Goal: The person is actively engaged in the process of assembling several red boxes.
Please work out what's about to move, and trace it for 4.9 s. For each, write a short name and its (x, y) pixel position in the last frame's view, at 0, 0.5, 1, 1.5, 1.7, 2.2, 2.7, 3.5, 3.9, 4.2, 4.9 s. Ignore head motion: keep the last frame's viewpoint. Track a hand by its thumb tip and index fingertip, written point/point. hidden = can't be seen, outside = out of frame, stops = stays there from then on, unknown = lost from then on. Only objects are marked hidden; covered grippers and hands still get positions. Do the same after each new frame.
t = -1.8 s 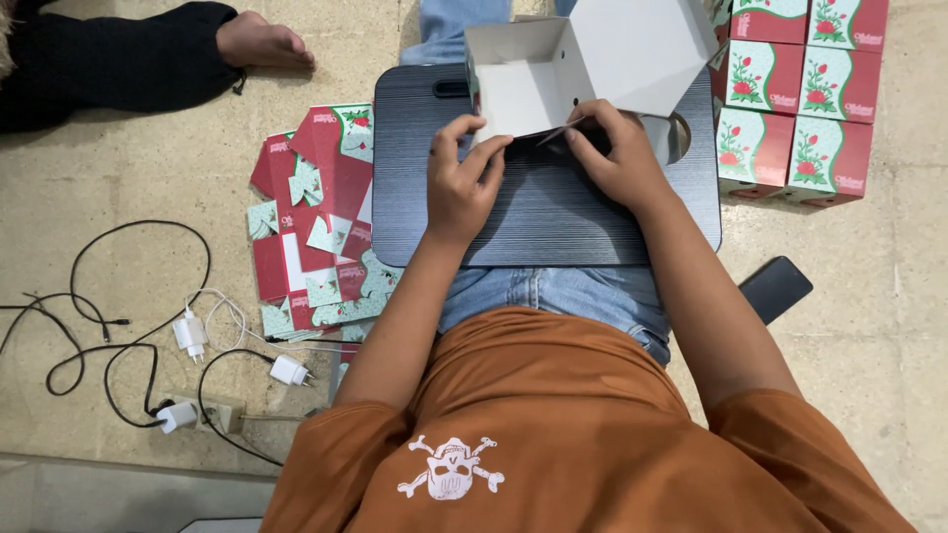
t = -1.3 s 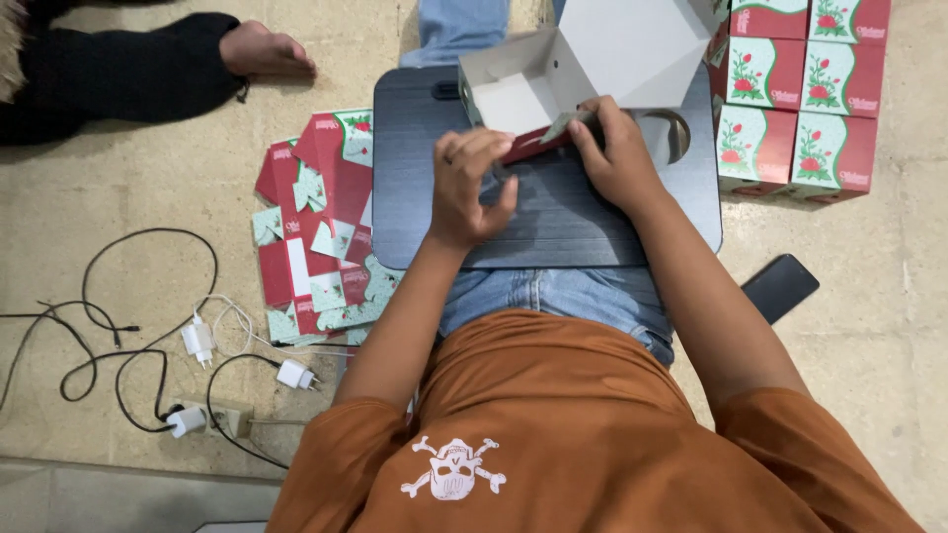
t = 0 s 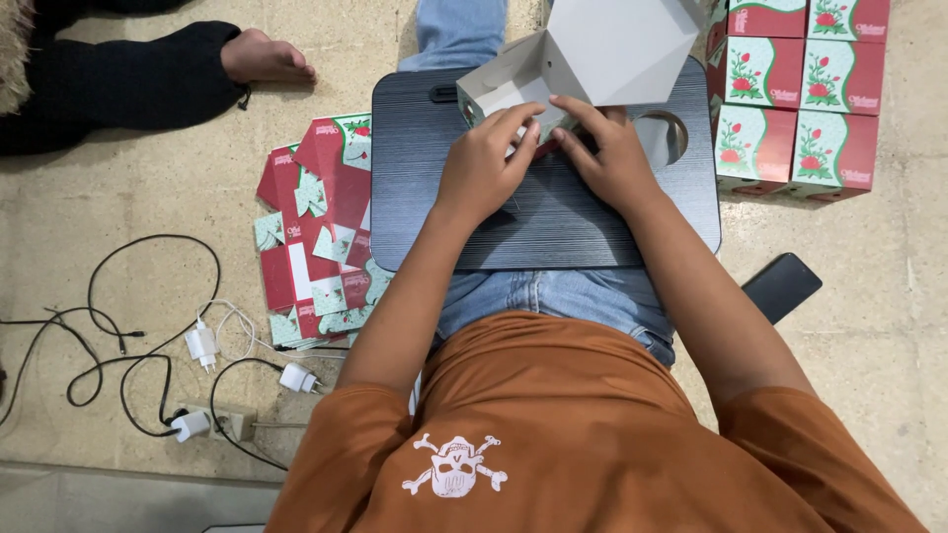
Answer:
red rose-patterned box: (554, 86) (559, 80) (547, 85) (550, 81) (562, 75) (533, 154) (538, 167) (543, 170) (541, 160) (541, 155) (558, 169)
left hand: (536, 129)/(543, 107) (537, 178)/(537, 150) (504, 133)/(492, 132) (514, 152)/(543, 124) (533, 166)/(553, 129) (444, 120)/(459, 105) (500, 133)/(482, 161) (505, 90)/(513, 98) (507, 95)/(505, 108) (509, 100)/(504, 115) (499, 91)/(500, 122)
right hand: (558, 135)/(553, 99) (562, 121)/(565, 121) (553, 133)/(561, 127) (551, 137)/(557, 129) (560, 128)/(569, 118) (568, 122)/(609, 49) (591, 110)/(584, 78) (572, 118)/(585, 143) (564, 131)/(574, 144) (557, 121)/(552, 128) (568, 82)/(564, 97)

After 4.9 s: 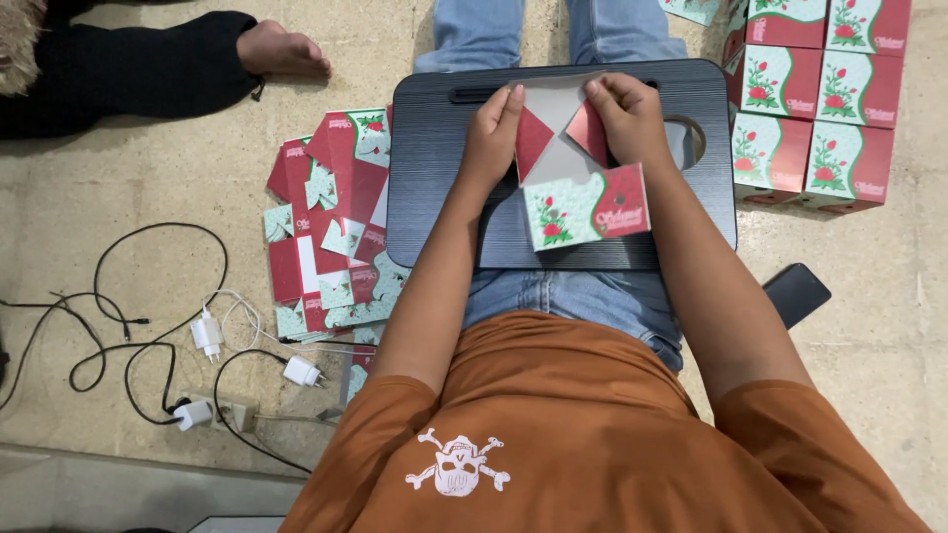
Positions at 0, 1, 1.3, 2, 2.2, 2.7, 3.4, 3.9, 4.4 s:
red rose-patterned box: (575, 170) (565, 161) (576, 176) (578, 175) (588, 194) (579, 185) (567, 174) (578, 178) (578, 182)
left hand: (520, 90)/(519, 121) (503, 85)/(507, 122) (522, 94)/(519, 114) (518, 92)/(532, 79) (529, 98)/(543, 94) (556, 115)/(547, 85) (529, 93)/(524, 78) (541, 103)/(547, 120) (552, 110)/(556, 115)
right hand: (589, 83)/(584, 98) (598, 83)/(590, 104) (606, 74)/(605, 92) (588, 92)/(586, 70) (592, 89)/(585, 82) (562, 114)/(577, 121) (586, 89)/(608, 123) (570, 98)/(577, 118) (557, 111)/(574, 125)

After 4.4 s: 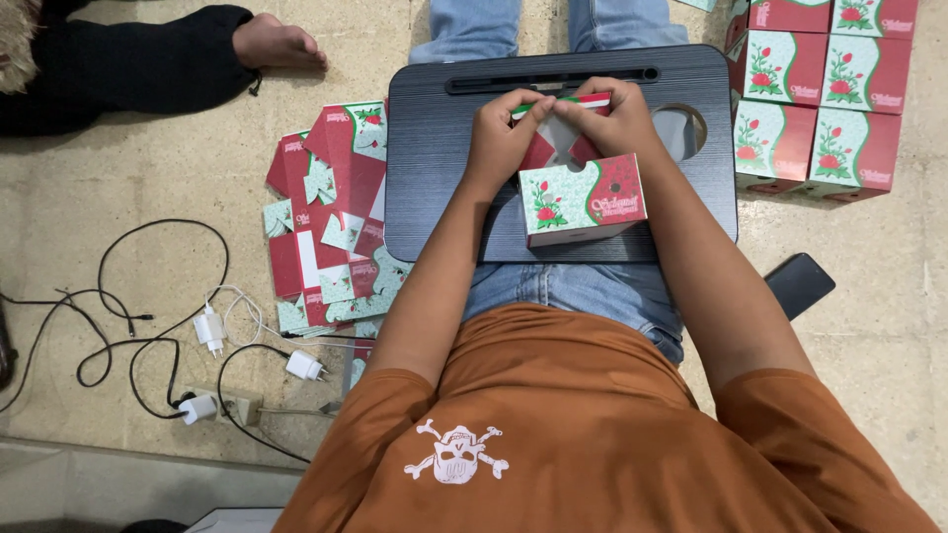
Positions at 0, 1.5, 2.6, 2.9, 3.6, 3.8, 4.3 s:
red rose-patterned box: (578, 175) (569, 167) (554, 158) (547, 153) (566, 131) (562, 134) (551, 151)
left hand: (550, 102)/(554, 108) (527, 89)/(512, 124) (523, 85)/(523, 113) (483, 70)/(495, 95) (516, 83)/(508, 61) (518, 83)/(514, 62) (535, 94)/(539, 77)
right hand: (555, 103)/(573, 117) (569, 80)/(585, 106) (585, 78)/(570, 93) (554, 103)/(561, 111) (606, 70)/(615, 59) (627, 65)/(635, 48) (627, 60)/(623, 45)

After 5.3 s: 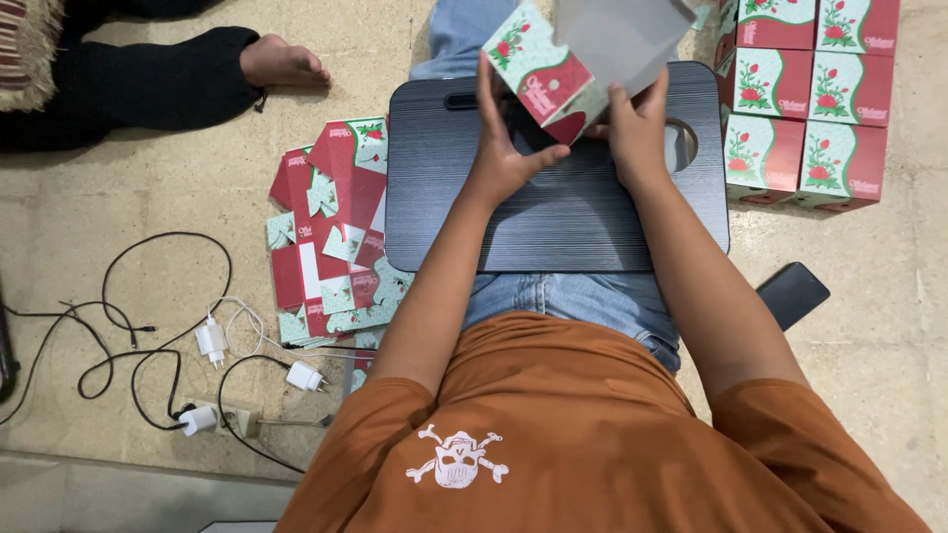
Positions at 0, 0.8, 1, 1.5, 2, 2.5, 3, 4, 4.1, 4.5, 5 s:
red rose-patterned box: (570, 67) (541, 86) (546, 85) (534, 80) (554, 96) (542, 99) (579, 99) (557, 102) (558, 102) (547, 101) (511, 92)
left hand: (568, 148)/(476, 54) (530, 129)/(474, 56) (522, 123)/(471, 55) (542, 130)/(451, 54) (543, 129)/(485, 61) (550, 151)/(488, 74) (568, 165)/(561, 123) (547, 135)/(511, 65) (548, 136)/(513, 64) (537, 132)/(509, 69) (441, 105)/(464, 86)
right hand: (616, 82)/(645, 52) (565, 119)/(584, 52) (584, 101)/(613, 40) (567, 123)/(572, 60) (594, 101)/(584, 63) (593, 104)/(577, 75) (611, 88)/(592, 60) (601, 107)/(590, 54) (600, 109)/(590, 54) (579, 157)/(574, 61) (557, 124)/(543, 94)

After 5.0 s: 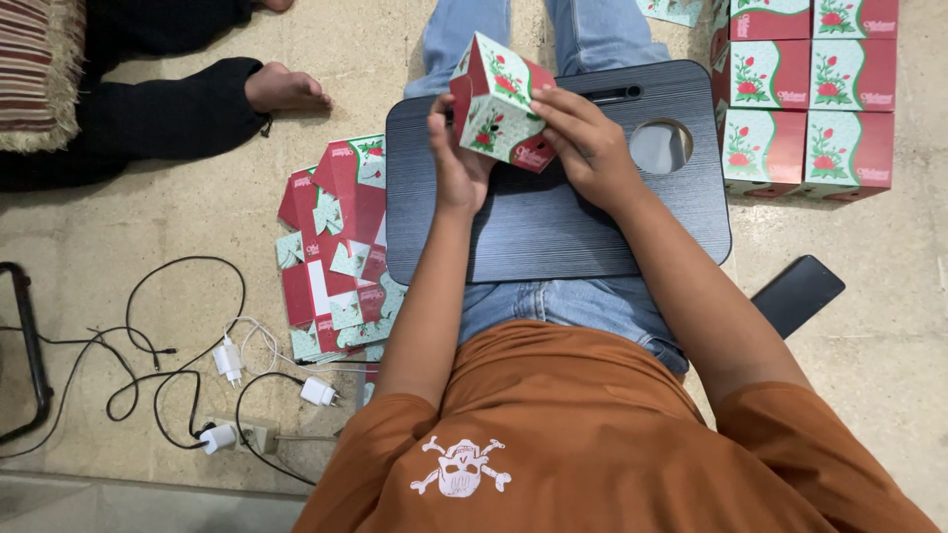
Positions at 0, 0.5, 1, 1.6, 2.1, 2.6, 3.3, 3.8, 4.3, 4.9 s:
red rose-patterned box: (501, 104) (499, 74) (500, 94) (521, 62) outside outside outside stops
flat red box blank: (345, 247) (345, 247) (345, 247) (345, 247) (345, 247) (345, 247) (345, 247) (345, 247) (345, 247) (358, 267)
left hand: (434, 120)/(456, 100) (485, 115)/(447, 79) (479, 109)/(455, 82) (447, 93)/(456, 95) (512, 90)/(515, 88) (549, 104)/(550, 101) (547, 119)/(552, 118) (540, 162)/(542, 160) (484, 191)/(467, 169) (368, 268)/(303, 298)
right hand: (549, 131)/(532, 104) (547, 126)/(541, 95) (562, 107)/(540, 76) (528, 149)/(553, 43) outside outside outside (691, 29)/(691, 16) (604, 90)/(605, 66) (604, 99)/(593, 76)

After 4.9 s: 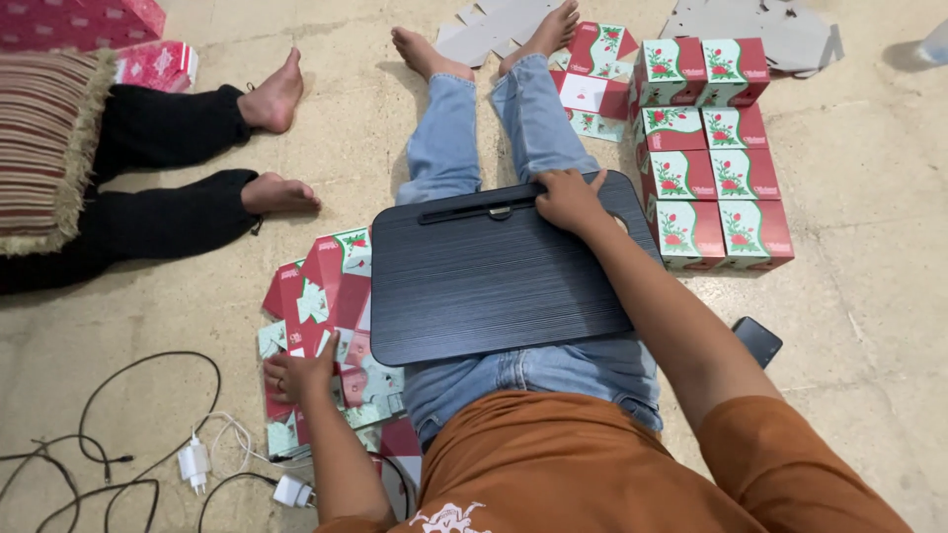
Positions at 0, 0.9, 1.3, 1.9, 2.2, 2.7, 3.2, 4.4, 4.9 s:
flat red box blank: (329, 333) (321, 294) (289, 248) (494, 259) (497, 247) (505, 251) (512, 247) (512, 268) (512, 267)
flat red box blank: hidden hidden (307, 356) (307, 356) (307, 356) (307, 356) (342, 337) stops
left hand: (339, 330)/(274, 359) (271, 289)/(257, 294) (257, 234)/(255, 224) (511, 303)/(511, 296) (514, 263)/(517, 251) (373, 249)/(311, 225) (306, 362)/(300, 350) (500, 222)/(502, 201) (523, 237)/(521, 222)
right hand: (542, 196)/(533, 180) (553, 203)/(532, 187) (549, 209)/(528, 193) (534, 201)/(526, 181) (578, 176)/(551, 157) (546, 186)/(553, 169) (550, 184)/(557, 166) (544, 196)/(535, 171) (529, 217)/(536, 196)

